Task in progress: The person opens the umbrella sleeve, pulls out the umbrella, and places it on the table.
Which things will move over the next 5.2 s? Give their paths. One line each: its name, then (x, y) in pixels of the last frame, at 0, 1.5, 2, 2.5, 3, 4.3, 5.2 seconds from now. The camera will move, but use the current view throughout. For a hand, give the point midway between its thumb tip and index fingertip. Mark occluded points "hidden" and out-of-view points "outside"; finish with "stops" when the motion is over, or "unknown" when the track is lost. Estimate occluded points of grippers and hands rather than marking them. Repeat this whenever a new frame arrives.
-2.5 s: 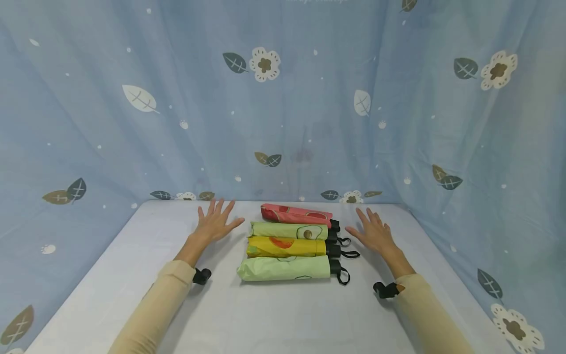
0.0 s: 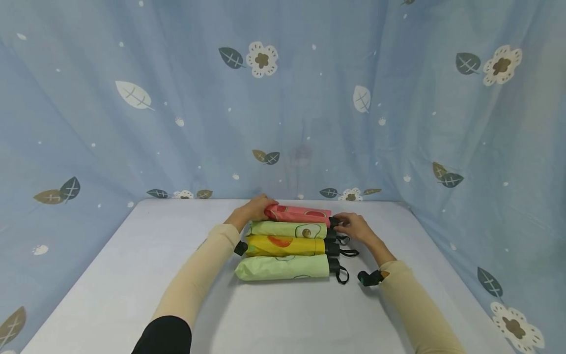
black folded umbrella with red and yellow tip: (335, 221) (331, 209) (332, 205) (335, 207) (332, 208) (335, 213) (336, 215)
right hand: (333, 223) (331, 210) (331, 204) (330, 207) (330, 206) (329, 216) (329, 217)

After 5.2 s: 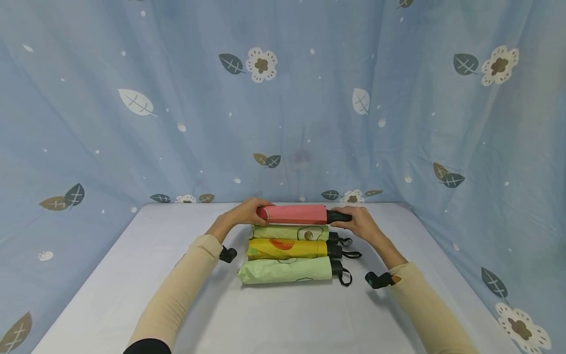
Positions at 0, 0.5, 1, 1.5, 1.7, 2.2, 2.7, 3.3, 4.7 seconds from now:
pink patterned umbrella sleeve: (294, 214) (292, 215) (291, 213) (290, 213) (290, 213) (291, 213) (287, 211) (287, 211) (281, 216)
black folded umbrella with red and yellow tip: (337, 216) (339, 216) (340, 214) (342, 215) (343, 215) (347, 216) (348, 214) (353, 215) (361, 223)
left hand: (270, 217) (269, 217) (267, 216) (266, 215) (265, 214) (266, 214) (262, 213) (260, 213) (256, 215)
right hand: (330, 219) (334, 218) (339, 216) (343, 216) (346, 217) (352, 218) (361, 217) (372, 218) (390, 227)

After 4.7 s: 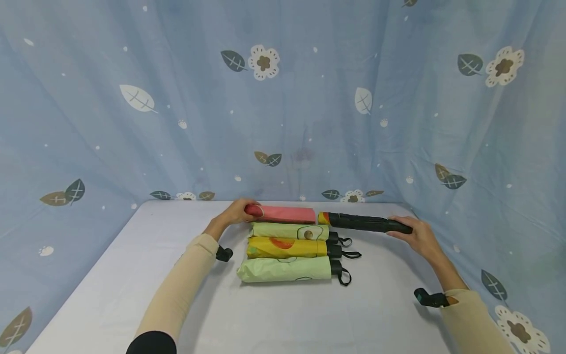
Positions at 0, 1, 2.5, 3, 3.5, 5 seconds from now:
left hand: (256, 213) (256, 210) (250, 203) (255, 210) (260, 216) (266, 232)
right hand: (390, 227) (386, 225) (389, 221) (377, 217) (362, 218) (335, 239)

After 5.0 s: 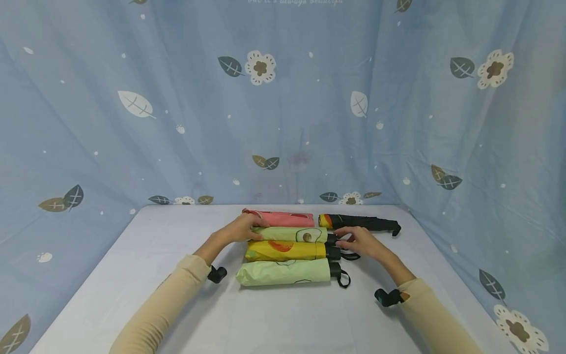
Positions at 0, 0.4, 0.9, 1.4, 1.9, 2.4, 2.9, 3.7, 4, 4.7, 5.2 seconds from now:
black folded umbrella with yellow tip: (332, 238) (332, 238) (332, 238) (333, 234) (337, 231) stops

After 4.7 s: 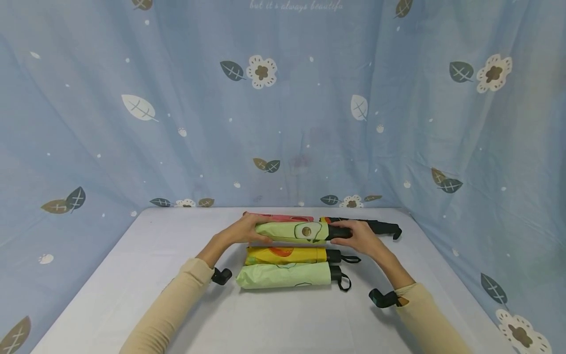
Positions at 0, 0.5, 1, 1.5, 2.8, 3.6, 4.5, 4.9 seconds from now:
left hand: (273, 235) (274, 236) (274, 235) (271, 236) (270, 235) (264, 234) stops
right hand: (330, 235) (331, 235) (331, 233) (333, 233) (340, 234) (347, 234) (357, 236) (361, 237)

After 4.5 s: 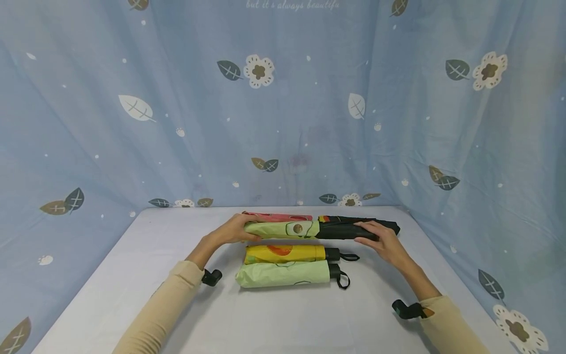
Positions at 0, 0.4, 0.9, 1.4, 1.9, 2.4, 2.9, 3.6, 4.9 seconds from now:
black folded umbrella with yellow tip: (345, 231) (348, 231) (349, 232) (356, 235) stops
right hand: (355, 234) (359, 235) (369, 236) (381, 239) (387, 241) (389, 242) (391, 242) (389, 240) (382, 237)

